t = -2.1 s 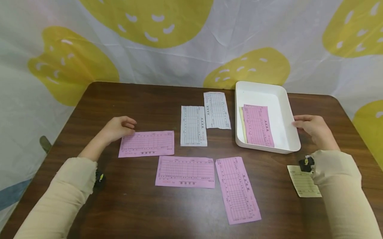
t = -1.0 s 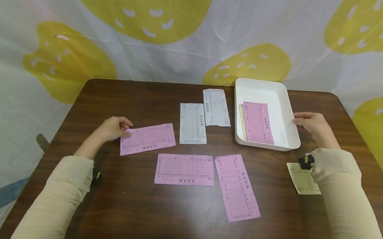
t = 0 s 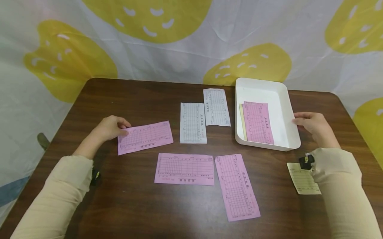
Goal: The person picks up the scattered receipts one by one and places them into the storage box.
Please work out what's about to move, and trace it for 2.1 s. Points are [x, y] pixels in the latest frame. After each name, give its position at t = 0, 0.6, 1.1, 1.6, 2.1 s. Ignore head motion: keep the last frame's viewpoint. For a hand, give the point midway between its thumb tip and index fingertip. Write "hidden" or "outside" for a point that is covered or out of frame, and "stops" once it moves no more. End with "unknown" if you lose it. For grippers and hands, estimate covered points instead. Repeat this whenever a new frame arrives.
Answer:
pink paper receipt: [145, 137] [143, 133] [149, 114] [160, 104] [187, 101]
left hand: [136, 130] [133, 126] [137, 117] [149, 113] [173, 109]

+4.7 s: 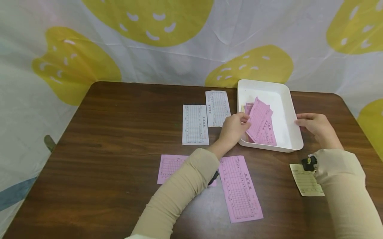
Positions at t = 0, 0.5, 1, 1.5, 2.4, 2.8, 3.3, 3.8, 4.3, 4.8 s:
white paper receipt: [195, 125] [195, 125] [195, 125] [195, 125] [196, 125] [192, 125] [189, 126] stops
left hand: [250, 119] [247, 117] [229, 113] [199, 110] [191, 118] [190, 119] [186, 119] stops

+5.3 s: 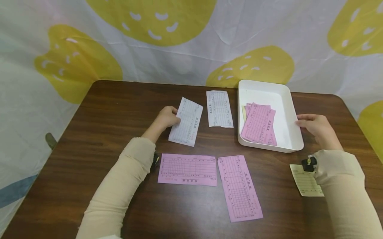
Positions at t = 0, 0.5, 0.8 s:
white paper receipt: [187, 121] [187, 118] [189, 110]
left hand: [182, 117] [182, 110] [183, 103]

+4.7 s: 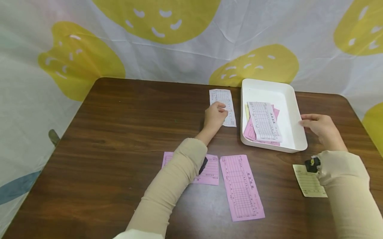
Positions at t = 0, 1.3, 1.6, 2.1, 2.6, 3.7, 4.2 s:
creased white paper receipt: [225, 106] [222, 109] [219, 112] [218, 113] [216, 113] [217, 104] [221, 91]
left hand: [227, 110] [216, 115] [211, 114] [208, 115] [208, 114] [209, 104] [212, 98]

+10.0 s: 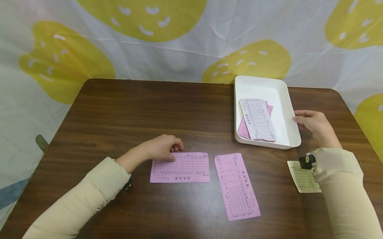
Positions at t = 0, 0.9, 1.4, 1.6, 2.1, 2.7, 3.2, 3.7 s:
pink paper receipt: [180, 167] [180, 165] [180, 165] [180, 162] [183, 152] [191, 131] [199, 123] [212, 113]
left hand: [182, 153] [181, 154] [179, 153] [178, 149] [178, 142] [182, 127] [188, 122] [202, 116]

